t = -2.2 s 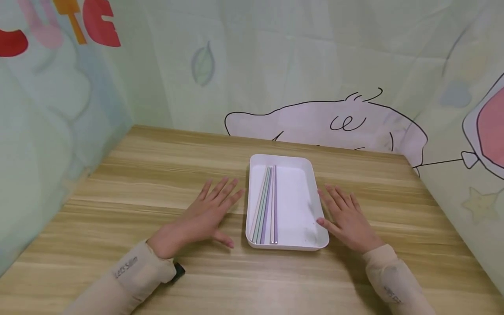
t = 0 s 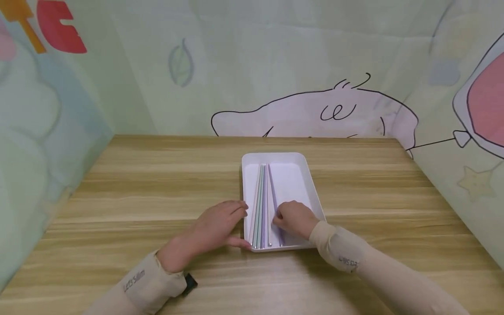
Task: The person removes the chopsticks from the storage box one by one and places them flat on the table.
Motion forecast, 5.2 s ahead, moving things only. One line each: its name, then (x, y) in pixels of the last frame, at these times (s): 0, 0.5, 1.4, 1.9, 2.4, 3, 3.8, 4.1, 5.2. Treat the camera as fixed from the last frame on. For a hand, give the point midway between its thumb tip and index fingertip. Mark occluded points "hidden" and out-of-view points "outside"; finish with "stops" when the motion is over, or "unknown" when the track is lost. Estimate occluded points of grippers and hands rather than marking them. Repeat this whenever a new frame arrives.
purple chopstick: (276, 205) (281, 199) (309, 191) (319, 190) (323, 197) stops
right hand: (271, 221) (278, 214) (304, 206) (315, 205) (316, 211) (314, 215) (317, 214) (317, 209) (281, 200)

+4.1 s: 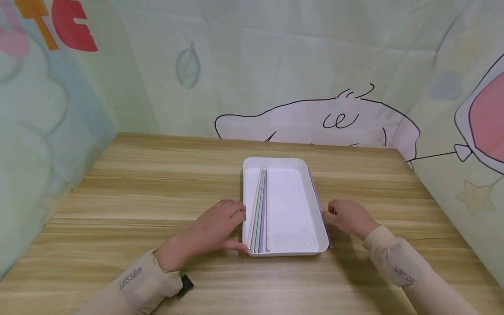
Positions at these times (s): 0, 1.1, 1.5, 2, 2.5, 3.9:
right hand: (317, 215) (281, 204) (268, 207) (261, 211) (261, 214) (268, 213)

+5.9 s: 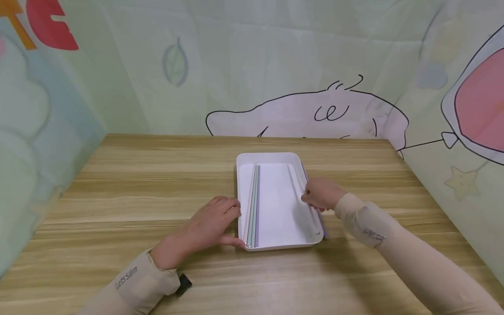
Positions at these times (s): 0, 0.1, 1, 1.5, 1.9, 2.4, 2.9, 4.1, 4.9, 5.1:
cream chopstick: (306, 195) (307, 195) (318, 195) (319, 196) (318, 196) (318, 196) (312, 198) stops
right hand: (297, 202) (299, 201) (311, 203) (313, 205) (311, 206) (310, 205) (314, 201) (289, 193) (263, 201) (258, 204)

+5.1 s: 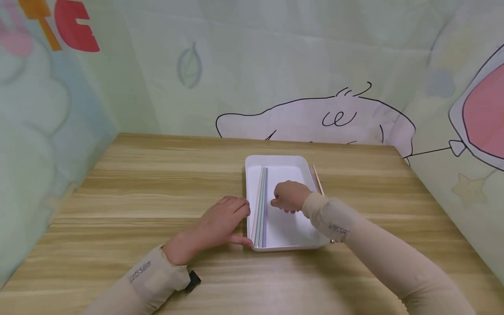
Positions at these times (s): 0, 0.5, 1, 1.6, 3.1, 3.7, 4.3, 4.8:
purple chopstick: (265, 207) (265, 207) (267, 207) (269, 207) (291, 198) (306, 197) (318, 199) (325, 201)
right hand: (267, 205) (261, 209) (260, 208) (261, 209) (281, 201) (295, 199) (306, 198) (315, 200)

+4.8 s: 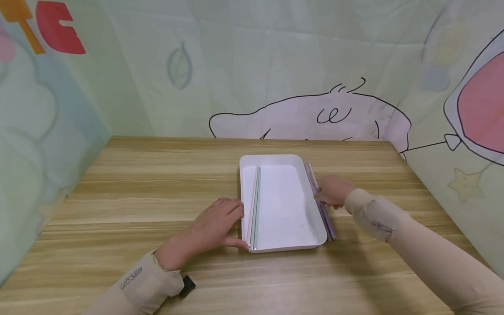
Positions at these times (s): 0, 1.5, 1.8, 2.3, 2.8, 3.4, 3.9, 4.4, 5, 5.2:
right hand: (311, 199) (318, 204) (318, 204) (319, 204) (320, 200) (315, 195) (300, 191) (281, 194) (266, 198) (262, 200)

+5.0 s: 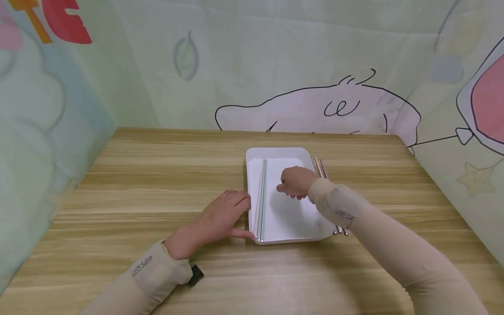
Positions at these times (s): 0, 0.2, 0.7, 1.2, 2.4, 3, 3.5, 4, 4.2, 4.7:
mint green chopstick: (264, 200) (264, 200) (264, 200) (264, 200) (267, 201) (273, 200) (288, 196) (300, 196) (303, 194) (315, 192)
right hand: (273, 192) (269, 193) (261, 200) (259, 201) (258, 200) (263, 198) (278, 195) (289, 194) (294, 193) (306, 192)

